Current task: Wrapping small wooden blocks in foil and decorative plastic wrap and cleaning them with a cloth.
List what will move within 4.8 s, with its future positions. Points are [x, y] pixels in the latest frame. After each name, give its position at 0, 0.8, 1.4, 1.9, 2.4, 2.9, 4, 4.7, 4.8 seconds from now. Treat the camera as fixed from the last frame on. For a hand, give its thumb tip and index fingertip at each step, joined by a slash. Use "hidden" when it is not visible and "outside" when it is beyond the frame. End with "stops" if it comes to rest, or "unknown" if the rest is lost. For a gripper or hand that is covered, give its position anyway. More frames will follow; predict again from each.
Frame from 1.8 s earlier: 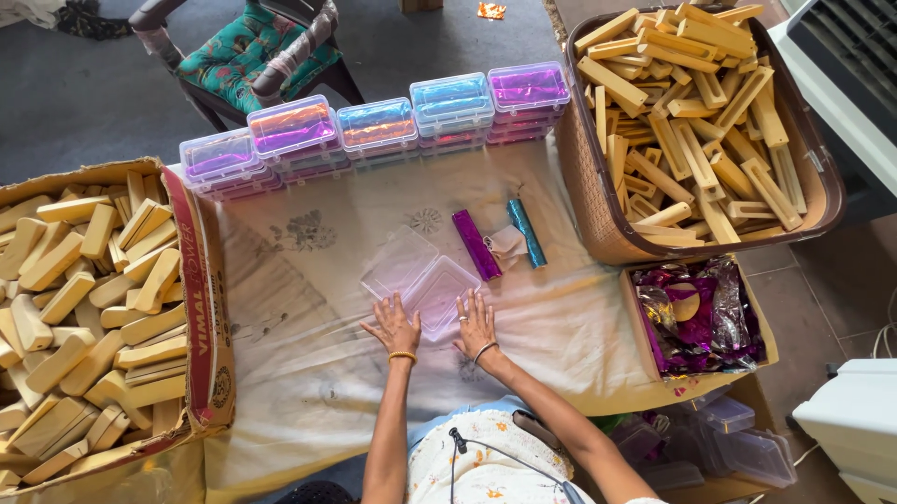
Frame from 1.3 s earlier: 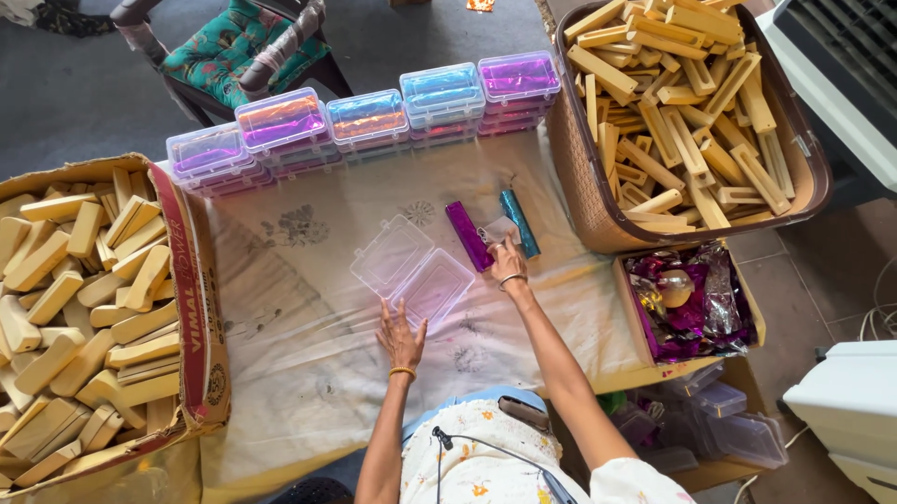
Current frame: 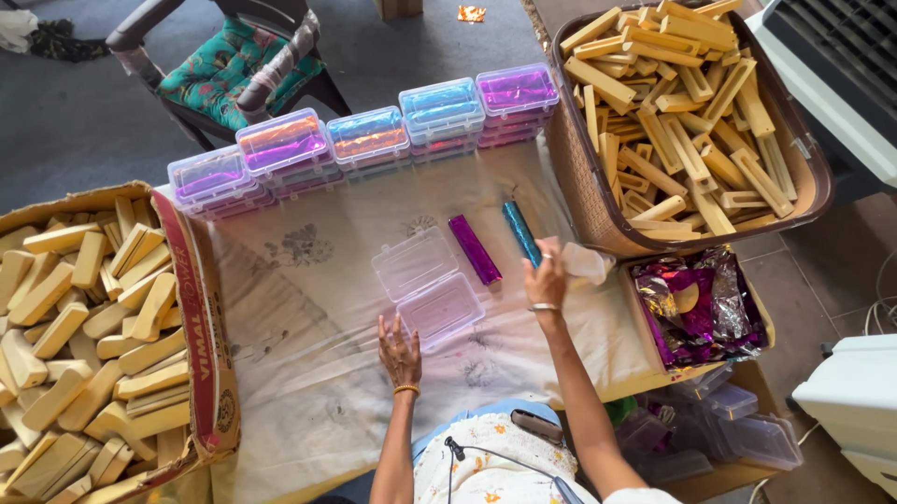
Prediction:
purple foil-wrapped block: [474, 249] [469, 247] [474, 247] [458, 305] [443, 302] [442, 302] [441, 308] stops
left hand: [416, 331]/[395, 313] [431, 346]/[399, 320] [426, 339]/[394, 317] [419, 336]/[400, 318] [420, 335]/[402, 321] [420, 334]/[401, 319] [433, 319]/[427, 300] [433, 326]/[408, 307] [433, 328]/[404, 305]
right hand: [522, 260]/[542, 239] [472, 263]/[488, 255] [482, 258]/[487, 259] [476, 292]/[479, 300] [455, 291]/[465, 281] [457, 302]/[470, 280] [457, 318]/[446, 292] [460, 312]/[450, 287] [460, 310]/[452, 286]

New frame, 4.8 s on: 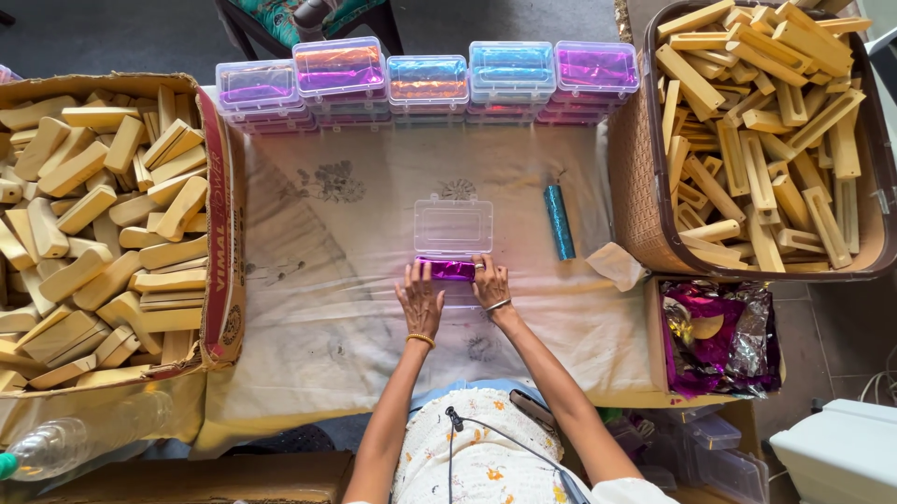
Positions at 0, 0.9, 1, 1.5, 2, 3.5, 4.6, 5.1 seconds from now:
blue foil-wrapped block: [559, 223] [559, 223] [559, 223] [548, 222] [480, 282] [443, 286] stops
left hand: [445, 291]/[422, 262] [444, 294]/[425, 260] [444, 294]/[425, 260] [446, 293]/[427, 262] [422, 291]/[413, 274] [425, 292]/[414, 267] [423, 291]/[431, 279] [422, 294]/[429, 279]
right hand: [475, 279]/[473, 254] [552, 235]/[565, 228] [571, 232]/[587, 227] [542, 244]/[561, 240] [499, 299]/[500, 282] [466, 290]/[462, 270] [468, 299]/[464, 279] [473, 298]/[477, 278]

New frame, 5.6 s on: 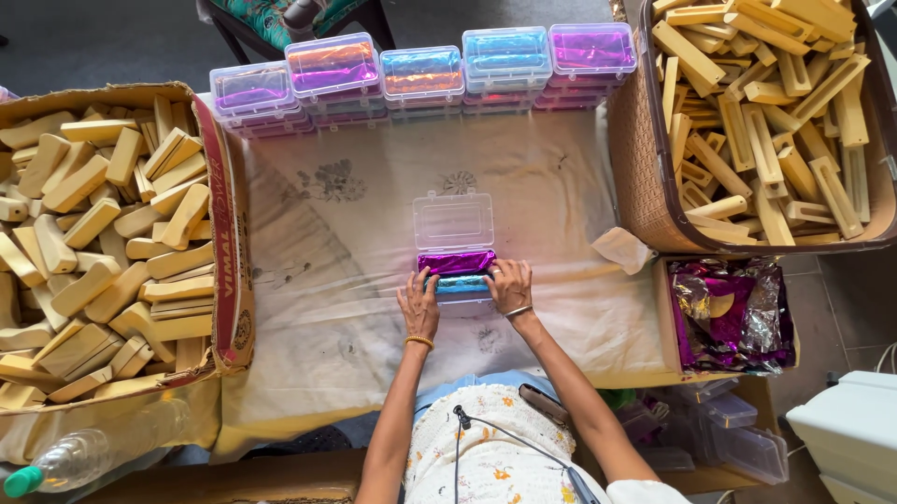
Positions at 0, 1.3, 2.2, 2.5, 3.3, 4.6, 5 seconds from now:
clear plastic hinged box: [455, 265] [457, 268] [452, 274] [456, 274] [459, 248] [427, 59] [419, 65]
purple foil-wrapped block: [457, 262] [457, 262] [452, 264] [456, 263] [457, 238] [425, 45] [419, 52]
blue foil-wrapped block: [460, 284] [465, 286] [452, 284] [456, 283] [451, 253] [425, 69] [420, 74]
left hand: [428, 292]/[436, 273] [461, 296]/[439, 265] [423, 286]/[411, 274] [428, 285]/[416, 270] [424, 285]/[411, 270] [434, 290]/[419, 272] [429, 292]/[415, 274]
right hand: [485, 277]/[489, 266] [518, 231]/[497, 227] [484, 283]/[494, 276] [489, 283]/[497, 280] [469, 271]/[462, 249] [434, 87]/[431, 70] [491, 279]/[491, 247]

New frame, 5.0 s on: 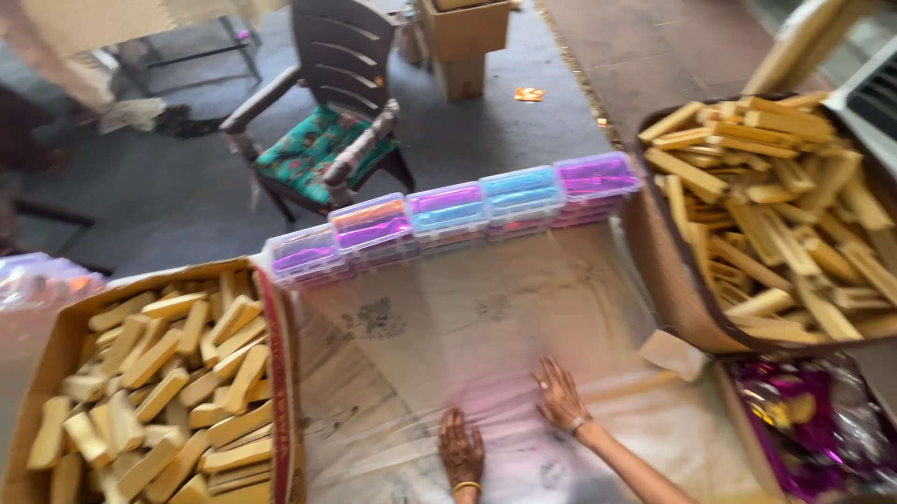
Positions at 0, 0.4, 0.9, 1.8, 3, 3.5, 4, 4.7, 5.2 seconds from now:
small white cloth: [674, 354] [674, 354] [674, 354] [674, 354] [674, 354] [674, 354] [674, 354] [674, 354] [647, 370]
grooved wooden block: hidden hidden hidden hidden [834, 242] [579, 382] [488, 422] [484, 428] [484, 419]
grooved wooden block: hidden hidden hidden hidden [863, 244] [607, 389] [575, 357] [591, 349] [595, 351]
left hand: [475, 424]/[459, 406] [466, 430]/[449, 413] [523, 434]/[491, 408] [529, 441]/[499, 420] [527, 445]/[497, 424] [538, 425]/[532, 398] [495, 430]/[495, 428] [488, 437]/[488, 435] [488, 430]/[485, 422]
right hand: [538, 402]/[532, 368] [730, 353]/[750, 337] [738, 273]/[779, 242] [727, 281]/[734, 250] [838, 268]/[859, 247] [575, 398]/[585, 390] [557, 368]/[573, 347] [586, 361]/[579, 353] [651, 367]/[652, 362]

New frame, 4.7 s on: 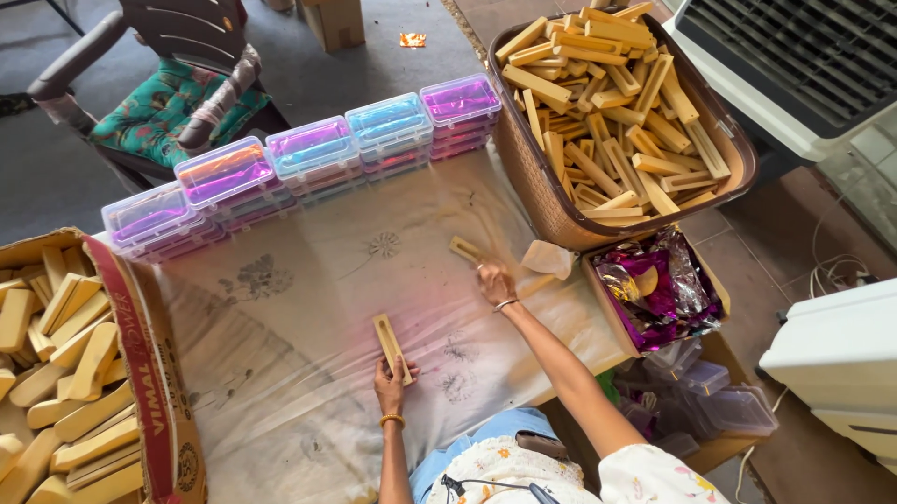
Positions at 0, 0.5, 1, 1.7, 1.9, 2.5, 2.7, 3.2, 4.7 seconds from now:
small white cloth: [548, 259] [535, 271] [455, 273] [411, 321] [401, 342] [392, 298] [405, 297] [375, 319] [383, 317]
grooved wooden block: [392, 349] [393, 341] [407, 319] [406, 341] [412, 324] [387, 271] [402, 284] [368, 286] [376, 314]
left hand: [396, 355]/[398, 354] [397, 350]/[395, 345] [403, 336]/[402, 325] [387, 336]/[402, 329] [385, 332]/[403, 327] [365, 299]/[382, 280] [384, 304]/[400, 286] [351, 314]/[368, 298] [376, 304]/[378, 312]
right hand: [481, 273]/[475, 267] [539, 269]/[540, 264] [456, 268]/[469, 257] [420, 337]/[407, 324] [411, 359]/[398, 352] [386, 320]/[385, 306] [403, 290]/[405, 285] [380, 330]/[369, 317] [391, 327]/[383, 310]

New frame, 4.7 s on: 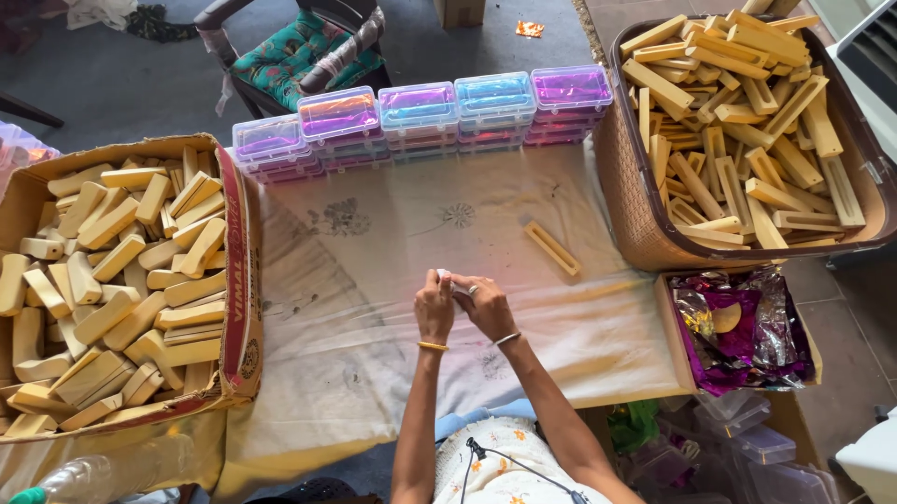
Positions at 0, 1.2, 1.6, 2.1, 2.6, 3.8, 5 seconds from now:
small white cloth: [454, 281] [473, 288] [467, 283] [479, 276] [480, 293] [478, 281] [481, 279]
left hand: [445, 271]/[443, 280] [414, 262]/[418, 276] [426, 262]/[431, 265] [411, 261]/[430, 274] [412, 265]/[433, 281] [453, 266]/[456, 270] [419, 262]/[428, 264]
right hand: [454, 295]/[452, 277] [471, 288]/[469, 275] [469, 286]/[467, 273] [477, 283]/[478, 264] [476, 286]/[481, 279] [471, 282]/[476, 270] [514, 263]/[502, 249]

